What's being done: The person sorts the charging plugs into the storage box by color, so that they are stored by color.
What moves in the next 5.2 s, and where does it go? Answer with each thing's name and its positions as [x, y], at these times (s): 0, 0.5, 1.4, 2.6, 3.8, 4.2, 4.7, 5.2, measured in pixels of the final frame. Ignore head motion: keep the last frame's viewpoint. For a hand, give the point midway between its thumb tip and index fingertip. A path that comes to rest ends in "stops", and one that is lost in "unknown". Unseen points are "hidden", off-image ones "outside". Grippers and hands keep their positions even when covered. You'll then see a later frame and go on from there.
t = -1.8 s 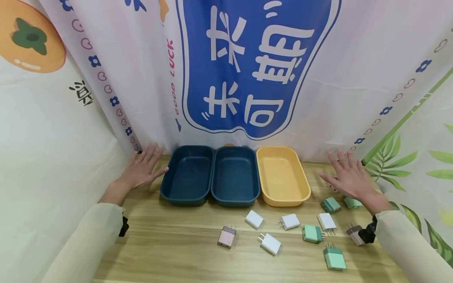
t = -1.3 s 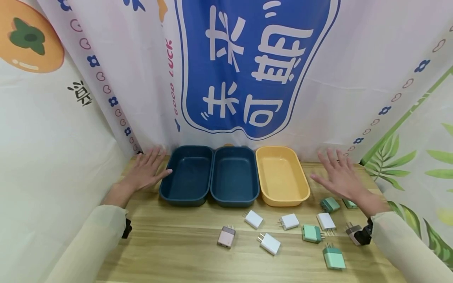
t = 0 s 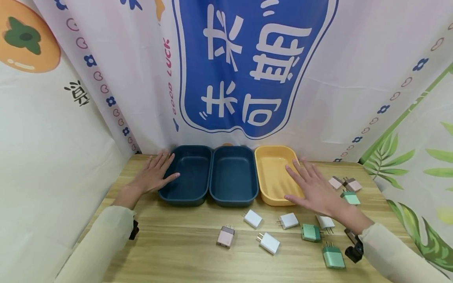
pink charging plug: [226, 236] [226, 236] [226, 236] [226, 236] [226, 236] [227, 237] [226, 230] [223, 217]
right hand: [279, 181] [266, 192] [242, 221] [222, 234] [220, 237] [222, 237] [220, 231] [218, 217]

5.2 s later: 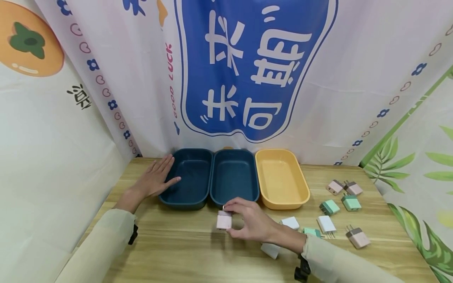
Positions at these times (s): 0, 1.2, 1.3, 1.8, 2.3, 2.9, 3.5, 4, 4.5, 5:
pink charging plug: [224, 220] [211, 186] [210, 184] [207, 177] [205, 170] [203, 166] [201, 164] [201, 164] [196, 182] [196, 182]
right hand: [219, 220] [206, 186] [205, 184] [203, 177] [200, 170] [198, 165] [196, 164] [196, 164] [197, 161] [204, 162]

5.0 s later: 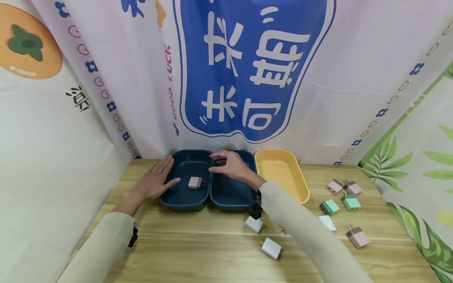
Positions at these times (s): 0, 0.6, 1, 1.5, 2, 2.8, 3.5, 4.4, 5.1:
right hand: [203, 163] [214, 168] [221, 174] [232, 181] [244, 188] [271, 198] [300, 207] [330, 219] [345, 229]

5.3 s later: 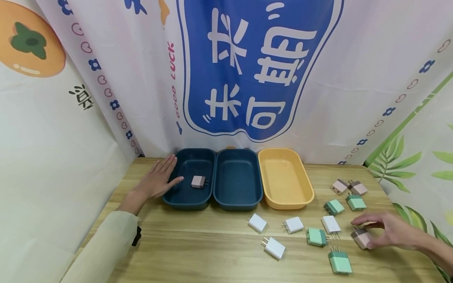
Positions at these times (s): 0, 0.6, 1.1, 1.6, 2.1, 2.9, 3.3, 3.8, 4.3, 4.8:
pink charging plug: [362, 237] [362, 238] [360, 237] [359, 233] [354, 221] [340, 202] [329, 195] [319, 189] [306, 185] [291, 183]
right hand: [352, 233] [353, 237] [351, 237] [350, 231] [345, 219] [332, 201] [322, 195] [311, 189] [299, 185] [284, 182]

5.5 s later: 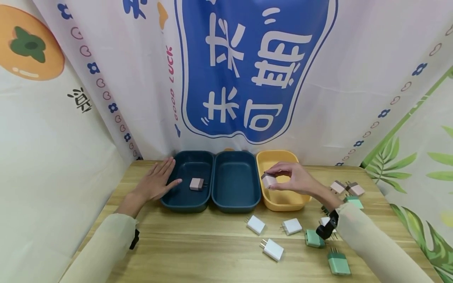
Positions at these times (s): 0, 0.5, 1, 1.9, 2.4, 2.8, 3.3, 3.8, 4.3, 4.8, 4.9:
pink charging plug: [269, 181] [257, 179] [245, 179] [226, 173] [216, 170] [210, 168] [207, 167] [206, 168] [203, 173] stops
right hand: [262, 180] [250, 178] [238, 178] [219, 171] [209, 167] [204, 166] [201, 165] [200, 164] [203, 162] [208, 163] [209, 163]

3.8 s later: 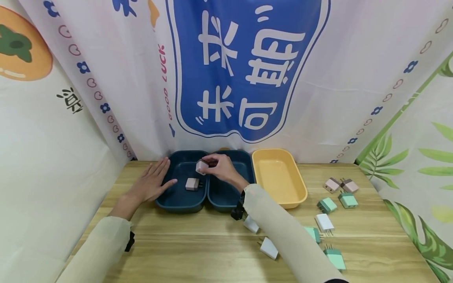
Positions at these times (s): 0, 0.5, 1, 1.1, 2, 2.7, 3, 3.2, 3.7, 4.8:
right hand: [195, 164] [199, 161] [204, 163] [204, 163] [221, 168] [235, 170] [244, 171] [249, 171] [264, 171] [294, 170]

